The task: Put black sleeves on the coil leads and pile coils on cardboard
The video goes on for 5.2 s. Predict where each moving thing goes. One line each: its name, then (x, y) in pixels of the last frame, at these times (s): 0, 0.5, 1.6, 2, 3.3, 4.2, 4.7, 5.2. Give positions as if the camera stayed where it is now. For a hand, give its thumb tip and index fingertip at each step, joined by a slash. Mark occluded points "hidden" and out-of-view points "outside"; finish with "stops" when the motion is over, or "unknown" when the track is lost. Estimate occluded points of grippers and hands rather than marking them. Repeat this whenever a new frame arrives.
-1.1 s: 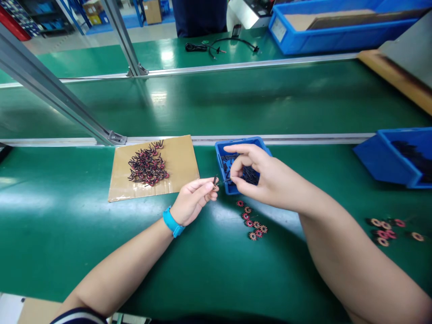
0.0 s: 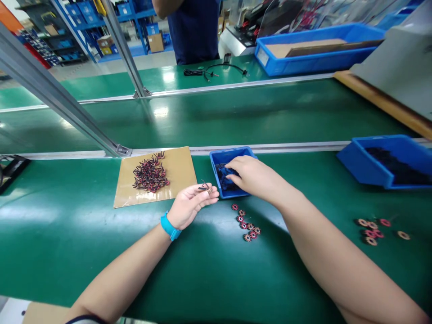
red wire-wound ring coil: (208, 187) (209, 190) (208, 191) (209, 192) (152, 194) hidden hidden hidden
red wire-wound ring coil: (240, 219) (240, 219) (240, 219) (240, 219) (240, 219) (238, 216) (210, 187) (207, 187)
left hand: (210, 194)/(211, 187) (211, 194)/(208, 186) (209, 195)/(208, 186) (209, 196)/(208, 187) (161, 192)/(149, 196) (240, 221)/(241, 215) (213, 193)/(209, 187) (210, 190)/(206, 186)
right hand: (228, 174)/(224, 171) (213, 188)/(212, 195) (214, 189)/(211, 197) (215, 189)/(212, 198) (219, 183)/(219, 183) (228, 170)/(225, 172) (231, 163)/(229, 164) (216, 169)/(220, 168)

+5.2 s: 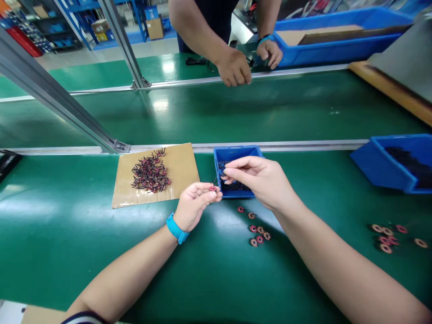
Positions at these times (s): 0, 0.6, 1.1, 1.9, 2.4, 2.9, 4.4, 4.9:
short black sleeve: (222, 171) (221, 174) (220, 176) (219, 179) (218, 183) (218, 184) (221, 182) (221, 182)
right hand: (224, 171)/(227, 169) (222, 172)/(225, 171) (220, 175)/(222, 174) (219, 178)/(222, 177) (218, 182)/(222, 179) (219, 186)/(222, 181) (225, 174)/(228, 170) (224, 174)/(228, 171)

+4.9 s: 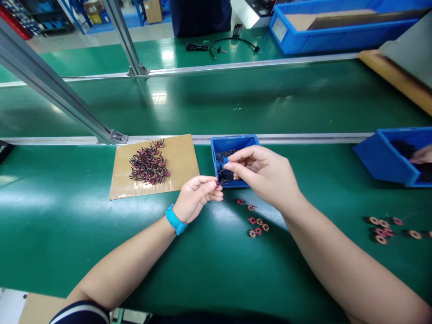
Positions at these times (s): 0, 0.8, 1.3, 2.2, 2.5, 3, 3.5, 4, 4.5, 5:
red wire-wound ring coil: (217, 184) (218, 185) (219, 185) (148, 195) (137, 191) hidden hidden hidden hidden hidden
red wire-wound ring coil: (252, 233) (252, 233) (252, 233) (252, 233) (252, 233) (252, 233) (251, 232) (211, 179) (215, 181) (214, 185)
short black sleeve: (221, 173) (222, 177) (223, 182) hidden hidden hidden hidden hidden hidden hidden
short black sleeve: hidden hidden hidden hidden (225, 164) (234, 154) (232, 153) (226, 159) (218, 166) (217, 168)
left hand: (216, 184)/(217, 181) (218, 184)/(220, 182) (218, 185)/(221, 183) (155, 196)/(151, 190) (139, 192)/(137, 189) (142, 190)/(128, 195) (260, 245)/(252, 229) (214, 185)/(213, 179) (215, 185)/(215, 177) (213, 184)/(219, 180)
right hand: (225, 165)/(229, 162) (230, 176)/(222, 167) (231, 183)/(218, 168) (224, 169)/(222, 175) (229, 162)/(225, 169) (239, 152)/(234, 155) (238, 151)/(230, 152) (229, 157)/(228, 157) (221, 163)/(220, 162) (220, 165)/(219, 165)

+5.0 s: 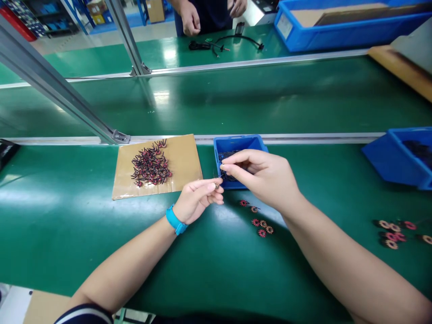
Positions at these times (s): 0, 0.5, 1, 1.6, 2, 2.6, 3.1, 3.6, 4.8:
short black sleeve: (220, 169) (220, 170) (220, 170) (220, 171) (220, 172) (220, 171) (218, 173) (221, 175) (219, 179)
right hand: (223, 166)/(222, 166) (224, 166)/(223, 167) (223, 167)/(222, 168) (223, 167)/(222, 170) (223, 167)/(223, 170) (223, 168)/(222, 171) (219, 169)/(221, 168) (226, 170)/(219, 174) (224, 174)/(216, 177)

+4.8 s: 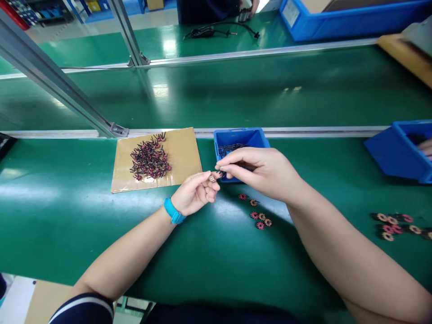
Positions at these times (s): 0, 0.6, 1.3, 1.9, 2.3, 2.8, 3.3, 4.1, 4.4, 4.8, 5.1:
red wire-wound ring coil: (213, 177) (214, 177) (214, 176) (211, 175) (209, 174) (169, 181) (139, 185) (139, 185) hidden hidden hidden
red wire-wound ring coil: (242, 196) (242, 196) (242, 196) (242, 196) (242, 196) (242, 196) (242, 196) (242, 196) (242, 196) (242, 196) (233, 193)
left hand: (211, 172)/(216, 178) (212, 174)/(219, 172) (212, 174)/(219, 172) (209, 172)/(215, 160) (207, 173)/(213, 159) (170, 188)/(168, 180) (146, 186)/(141, 182) (145, 183)/(133, 184) (160, 185)/(146, 189) (240, 204)/(238, 190) (237, 197)/(238, 189)
right hand: (223, 166)/(216, 170) (235, 146)/(227, 148) (225, 158)/(222, 156) (220, 160)/(218, 153) (218, 165)/(211, 154) unknown

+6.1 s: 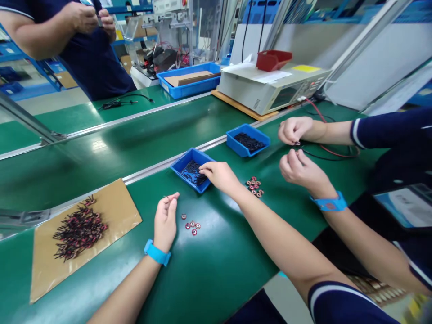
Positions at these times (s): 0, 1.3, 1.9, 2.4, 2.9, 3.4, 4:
red wire-wound ring coil: (173, 197) (168, 216) stops
left hand: (174, 198)/(176, 197) (172, 220)/(169, 214) (176, 223)/(167, 213) (178, 222)/(166, 214) stops
right hand: (201, 170)/(198, 171) (174, 202)/(176, 200) (170, 218)/(171, 221) (172, 216)/(175, 219) (175, 198)/(177, 198) (175, 204)/(175, 203) (175, 206)/(175, 206)

